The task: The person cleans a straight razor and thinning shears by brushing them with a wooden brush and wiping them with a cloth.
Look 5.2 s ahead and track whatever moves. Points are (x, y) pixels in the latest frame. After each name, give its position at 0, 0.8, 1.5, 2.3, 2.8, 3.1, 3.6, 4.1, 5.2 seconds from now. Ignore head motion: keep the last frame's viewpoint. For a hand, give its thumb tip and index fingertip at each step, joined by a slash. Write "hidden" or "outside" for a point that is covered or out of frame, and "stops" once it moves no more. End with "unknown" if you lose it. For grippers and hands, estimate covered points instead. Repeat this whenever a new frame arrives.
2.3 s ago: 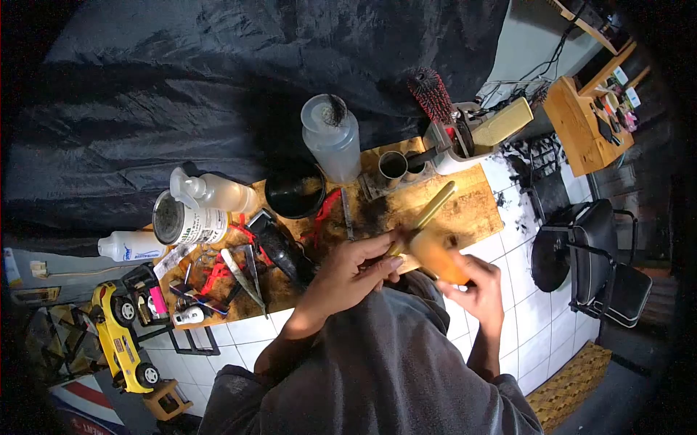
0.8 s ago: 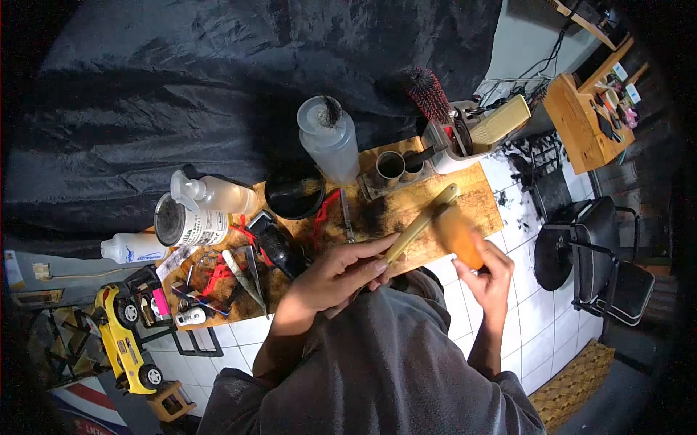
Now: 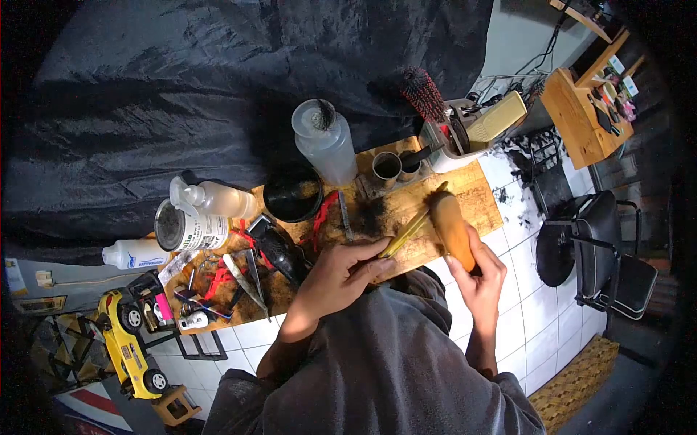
yellow-handled straight razor: (405, 232) (399, 232) (413, 217) (400, 214) (399, 223) (407, 216) (408, 217) (419, 225) (432, 253)
wooden brush with brown bristles: (454, 235) (452, 233) (442, 255) (496, 220) (476, 208) (400, 266) (409, 264) (430, 273) (527, 256)
left hand: (388, 264)/(388, 244) (388, 261)/(381, 240) (394, 267)/(385, 239) (378, 249)/(378, 232) (367, 242)/(379, 248) (367, 232)/(380, 226) (369, 232)/(382, 232) (397, 253)/(407, 253) (402, 274)/(403, 273)
right hand: (446, 259)/(466, 225) (446, 265)/(457, 234) (440, 286)/(445, 250) (482, 244)/(500, 219) (461, 233)/(476, 220) (403, 288)/(420, 254) (411, 286)/(427, 248) (425, 289)/(441, 253) (491, 260)/(477, 253)

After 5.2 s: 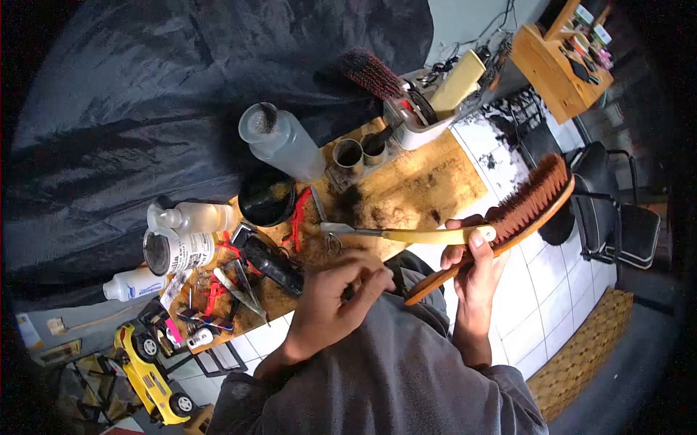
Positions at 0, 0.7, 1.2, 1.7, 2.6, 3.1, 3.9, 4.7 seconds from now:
yellow-handled straight razor: (408, 235) (346, 271) (354, 287) (353, 291) (326, 288) (325, 281) (353, 310) (362, 268)
wooden brush with brown bristles: (512, 223) (475, 297) (396, 276) (378, 283) (369, 270) (343, 311) (437, 241) (403, 220)
left hand: (376, 262)/(379, 261) (347, 272)/(365, 256) (341, 304)/(359, 287) (336, 303)/(350, 285) (314, 280)/(333, 270) (317, 281)/(333, 272) (348, 311)/(357, 319) (356, 274)/(366, 275)
right hand: (472, 233)/(458, 228) (448, 325)/(451, 294) (399, 313)/(420, 290) (387, 319)/(404, 299) (377, 298)/(401, 274) (357, 334)/(374, 302) (419, 276)/(442, 262) (426, 248)/(436, 226)

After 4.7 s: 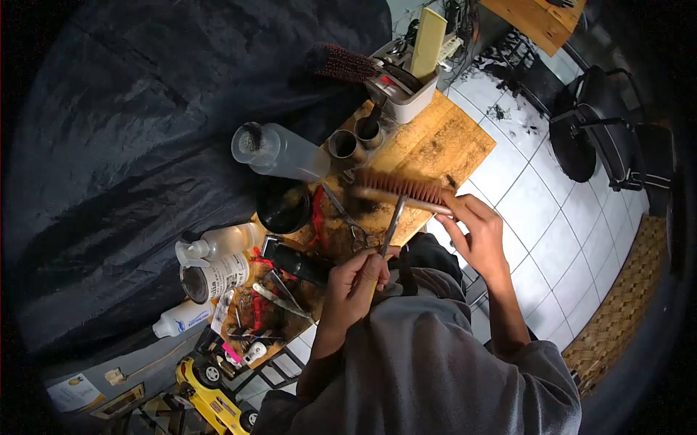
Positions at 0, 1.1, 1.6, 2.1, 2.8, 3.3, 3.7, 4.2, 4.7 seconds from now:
yellow-handled straight razor: (384, 250) (351, 256) (392, 282) (414, 307) (406, 318) (383, 297) (373, 251) (406, 176) (377, 186)
wooden brush with brown bristles: (416, 194) (397, 198) stops
left hand: (380, 258)/(391, 256) (334, 251)/(340, 235) (362, 283)/(367, 266) (393, 328)/(399, 310) (376, 350)/(373, 327) (363, 330)/(364, 307) (369, 277)/(366, 260) (426, 208)/(416, 192) (424, 183)/(396, 167)
right hand: (445, 216)/(449, 192) (422, 267)/(419, 257) (454, 283)/(454, 268) (425, 310)/(425, 291) (399, 340)/(390, 322) (382, 318)/(383, 305) (406, 255)/(406, 241) (429, 183)/(425, 171) (450, 191)/(434, 178)

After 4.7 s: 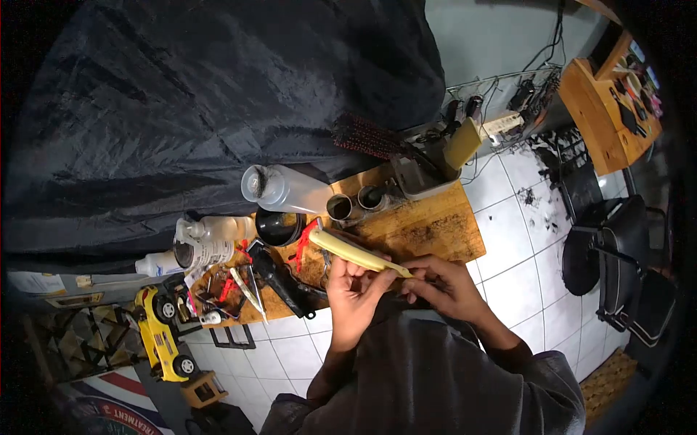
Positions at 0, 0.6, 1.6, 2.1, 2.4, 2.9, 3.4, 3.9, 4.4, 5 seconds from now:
yellow-handled straight razor: (354, 253) (414, 238) (368, 190) (374, 197) (379, 194) (370, 197) (367, 209) stops
wooden brush with brown bristles: (367, 268) (367, 268) (367, 268) (367, 268) (367, 268) (367, 268) (367, 268) (361, 258) (363, 263) (382, 259)
silver thinning shears: (326, 264) (326, 264) (326, 264) (326, 264) (326, 264) (326, 264) (326, 264) (326, 264) (328, 239) (329, 248)
left hand: (389, 273)/(372, 251) (385, 238)/(398, 230) (366, 244)/(378, 232) (368, 249)/(368, 226) (383, 248)/(355, 204) (385, 252)/(360, 209) (360, 284)/(356, 262) (325, 283)/(314, 275) (331, 261)/(321, 258) (333, 265)/(321, 260)
right hand: (408, 289)/(403, 269) (447, 270)/(447, 244) (370, 199)/(374, 190) (378, 205)/(382, 183) (383, 203)/(387, 183) (377, 205)/(371, 181) (378, 263)/(387, 233) (383, 285)/(387, 252) (388, 290)/(394, 263) (406, 285)/(408, 254)

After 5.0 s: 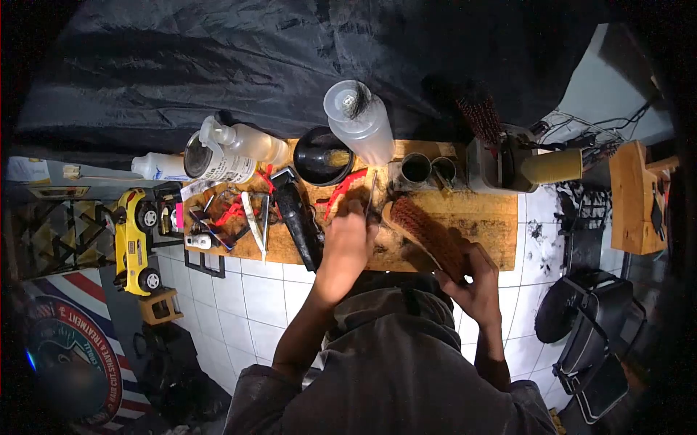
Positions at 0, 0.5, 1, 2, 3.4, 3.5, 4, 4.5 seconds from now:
wooden brush with brown bristles: (430, 239) (419, 250) (273, 334) (316, 307) (304, 306) (310, 297) (303, 304) (333, 290)
silver thinning shears: (369, 206) (357, 231) (321, 259) (311, 285) (350, 247) stops
left hand: (369, 226)/(356, 216) (349, 231)/(363, 219) (306, 252)/(331, 251) (308, 274)/(329, 275) (314, 198)/(380, 232) (313, 200)/(378, 233) (324, 201)/(380, 233) (322, 203)/(377, 235)
right hand: (443, 274)/(455, 243) (428, 287)/(447, 245) (327, 349)/(311, 319) (342, 315)/(372, 306) (324, 325)/(344, 300) (329, 315)/(351, 293) (324, 323)/(345, 299) (348, 309)/(378, 288)

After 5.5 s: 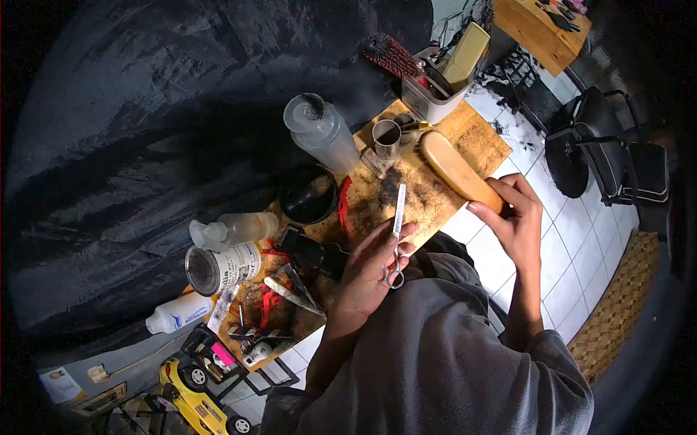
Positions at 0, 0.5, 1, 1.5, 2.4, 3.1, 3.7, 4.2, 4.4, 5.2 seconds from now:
wooden brush with brown bristles: (464, 177) (466, 188) (445, 223) (456, 186) (410, 286) (430, 223) (422, 241) (455, 218) (478, 217) (495, 197)
silver thinning shears: (396, 237) (402, 231) (388, 224) (405, 241) (404, 232) (403, 229) (416, 229) (422, 220) (424, 217) (418, 215)
left hand: (389, 234)/(403, 222) (395, 225)/(405, 222) (372, 217)/(407, 210) (398, 242)/(408, 215) (359, 216)/(414, 208) (336, 223)/(408, 206) (353, 219)/(419, 208) (425, 229)/(418, 192) (432, 238)/(423, 203) (426, 219)/(418, 191)
right hand: (471, 210)/(487, 187) (471, 224)/(483, 201) (453, 255)/(465, 222) (463, 219)/(481, 196) (431, 298)/(433, 264) (443, 254)/(458, 223) (439, 270)/(450, 233) (435, 266)/(441, 230) (447, 261)/(451, 233) (462, 234)/(463, 215)

